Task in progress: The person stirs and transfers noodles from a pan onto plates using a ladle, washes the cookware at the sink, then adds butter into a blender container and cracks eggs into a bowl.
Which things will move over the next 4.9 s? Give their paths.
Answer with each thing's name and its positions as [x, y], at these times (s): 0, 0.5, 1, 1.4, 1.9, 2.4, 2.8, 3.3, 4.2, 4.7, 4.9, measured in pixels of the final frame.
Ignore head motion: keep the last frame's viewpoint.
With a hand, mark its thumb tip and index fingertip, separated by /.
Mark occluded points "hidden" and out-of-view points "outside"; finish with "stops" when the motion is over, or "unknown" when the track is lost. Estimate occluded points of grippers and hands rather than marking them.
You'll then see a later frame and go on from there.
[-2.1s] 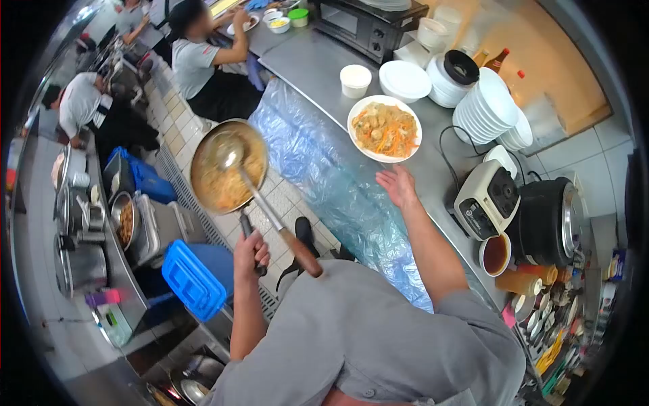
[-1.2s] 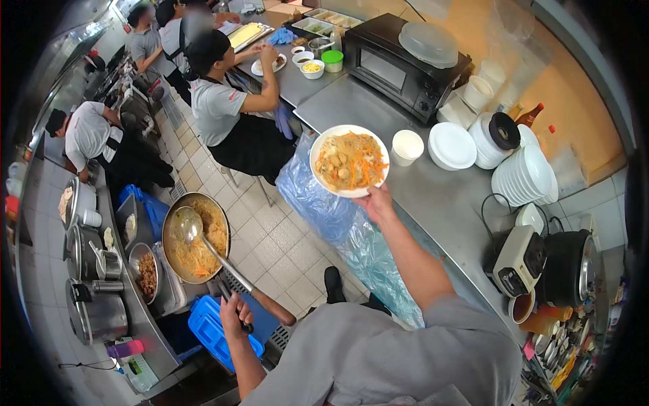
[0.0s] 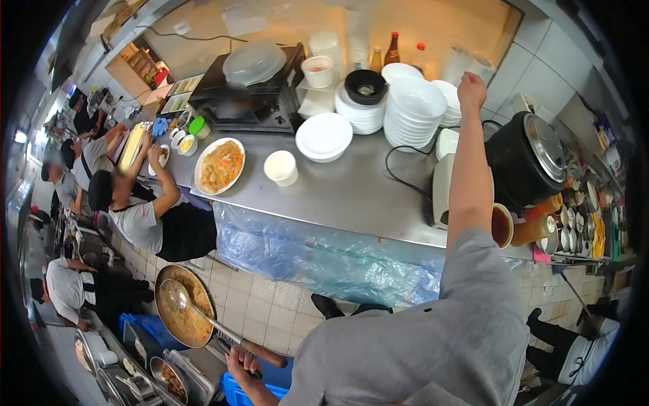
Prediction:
frying pan with black handle: [186, 308] [218, 322] [229, 324] [245, 321] [246, 311] [253, 316] [268, 314] [302, 306] [304, 242] [288, 286] [282, 289]
metal ladle with wooden handle: [216, 325] [260, 340] [281, 333] [293, 334] [301, 330] [314, 306] [323, 350] [362, 334] [428, 244] [422, 258] [366, 291]
small white bowl: [449, 96] [446, 94] [408, 143] [369, 191] [367, 196] stops
left hand: [229, 348]/[236, 355] [275, 364]/[279, 371] [294, 359]/[292, 363] [302, 361]/[301, 365] [304, 356]/[299, 356] [306, 355]/[302, 354] [317, 347]/[312, 348] [335, 351]/[331, 352] [342, 298]/[335, 301] [325, 339]/[321, 340] [324, 343]/[318, 342]
right hand: [461, 80]/[462, 77] [450, 89]/[453, 93] [437, 156]/[432, 151] [379, 220]/[376, 220] [322, 347]/[314, 337] [363, 319]/[346, 306] [342, 354]/[337, 356] [391, 337]/[378, 343] [438, 264]/[434, 259] [436, 287]/[427, 275] [395, 317]/[388, 307]

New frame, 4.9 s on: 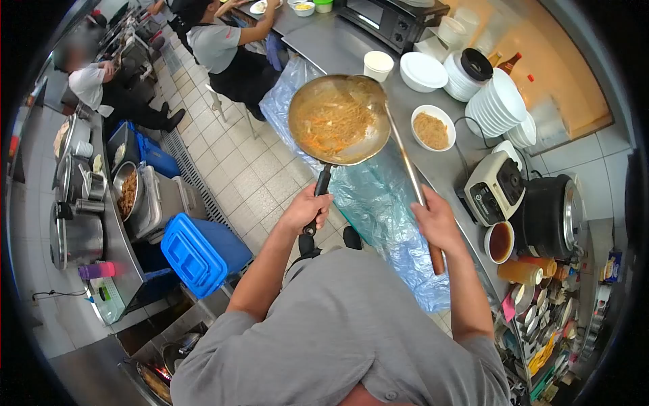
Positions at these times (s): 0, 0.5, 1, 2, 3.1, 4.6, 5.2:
frying pan with black handle: [339, 121] [318, 114] [306, 126] [287, 132] [341, 133] [134, 241] [162, 304]
metal ladle with wooden handle: [409, 167] [361, 173] [369, 162] [329, 198] [472, 180] [177, 254] [204, 306]
small white bowl: [433, 128] [433, 128] [433, 128] [433, 128] [433, 128] [390, 113] [317, 40]
left hand: [332, 197]/[326, 195] [312, 195]/[305, 193] [303, 202]/[297, 201] [294, 204]/[285, 200] [328, 207]/[322, 206] [178, 286]/[186, 278] [221, 329]/[223, 321]
right hand: [415, 208]/[413, 199] [389, 210]/[389, 183] [394, 205]/[391, 176] [346, 214]/[339, 214] [464, 212]/[470, 198] [402, 127]/[398, 126] [320, 52]/[319, 53]

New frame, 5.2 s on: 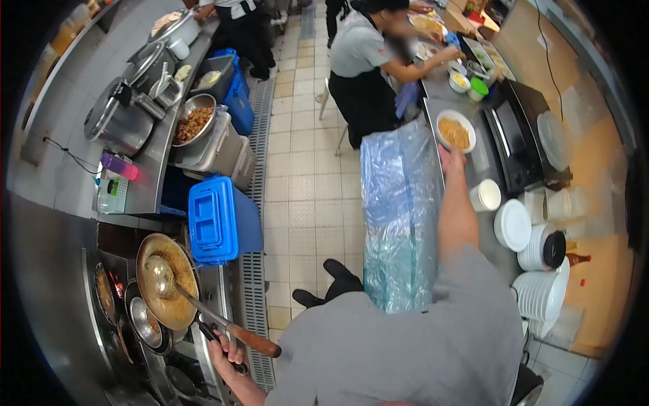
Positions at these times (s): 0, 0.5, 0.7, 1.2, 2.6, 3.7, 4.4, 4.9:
frying pan with black handle: [167, 283] [194, 360] outside outside outside outside outside outside
metal ladle with wooden handle: [206, 311] [218, 375] outside outside outside outside outside outside
small white bowl: [455, 132] [366, 336] hidden hidden hidden hidden hidden hidden
left hand: [210, 339]/[216, 332] [244, 387]/[246, 388] outside outside outside outside outside outside
right hand: [449, 145]/[447, 143] [222, 367]/[235, 375] outside outside outside outside outside unknown

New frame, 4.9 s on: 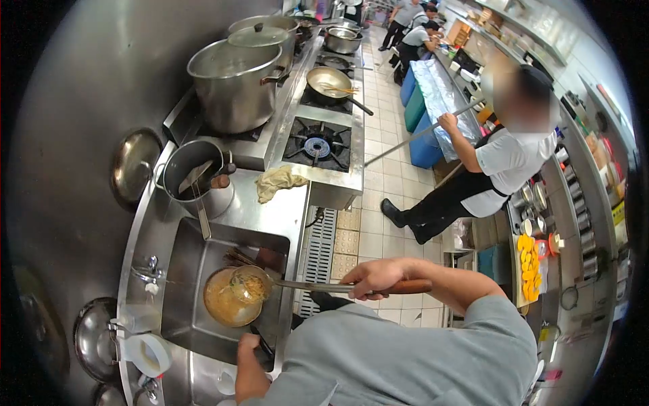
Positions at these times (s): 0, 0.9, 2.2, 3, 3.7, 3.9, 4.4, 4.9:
metal ladle with wooden handle: [327, 288] [376, 294] [302, 376] outside outside outside outside outside
left hand: [252, 334]/[250, 335] [165, 276]/[157, 264] [308, 386]/[316, 376] outside outside outside outside outside
right hand: [352, 297]/[351, 300] [405, 316]/[397, 316] [320, 384]/[320, 388] [156, 276]/[158, 277] [168, 293]/[173, 294] [180, 290]/[183, 294] [239, 300]/[240, 293] [249, 277]/[245, 269]

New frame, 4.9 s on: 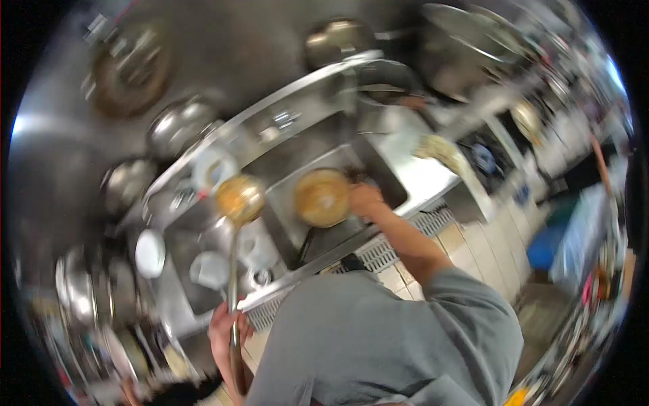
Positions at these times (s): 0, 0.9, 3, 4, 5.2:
metal ladle with wooden handle: [232, 279] [264, 275] [309, 232] stops
left hand: [234, 311]/[241, 298] [260, 287]/[270, 282] [46, 142]/[57, 87] [107, 186]/[91, 179] [44, 268]/[48, 260]
right hand: [356, 192]/[358, 185] [280, 199]/[279, 192] [389, 202]/[375, 192] [289, 118]/[267, 108] [295, 158]/[303, 156]

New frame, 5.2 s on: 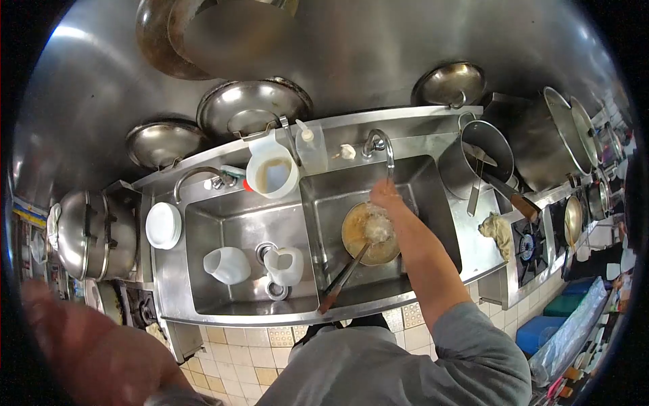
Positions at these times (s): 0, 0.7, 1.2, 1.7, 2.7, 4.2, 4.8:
right hand: [369, 191]/[375, 191] [384, 197]/[382, 192] [380, 298]/[390, 284] outside outside outside outside

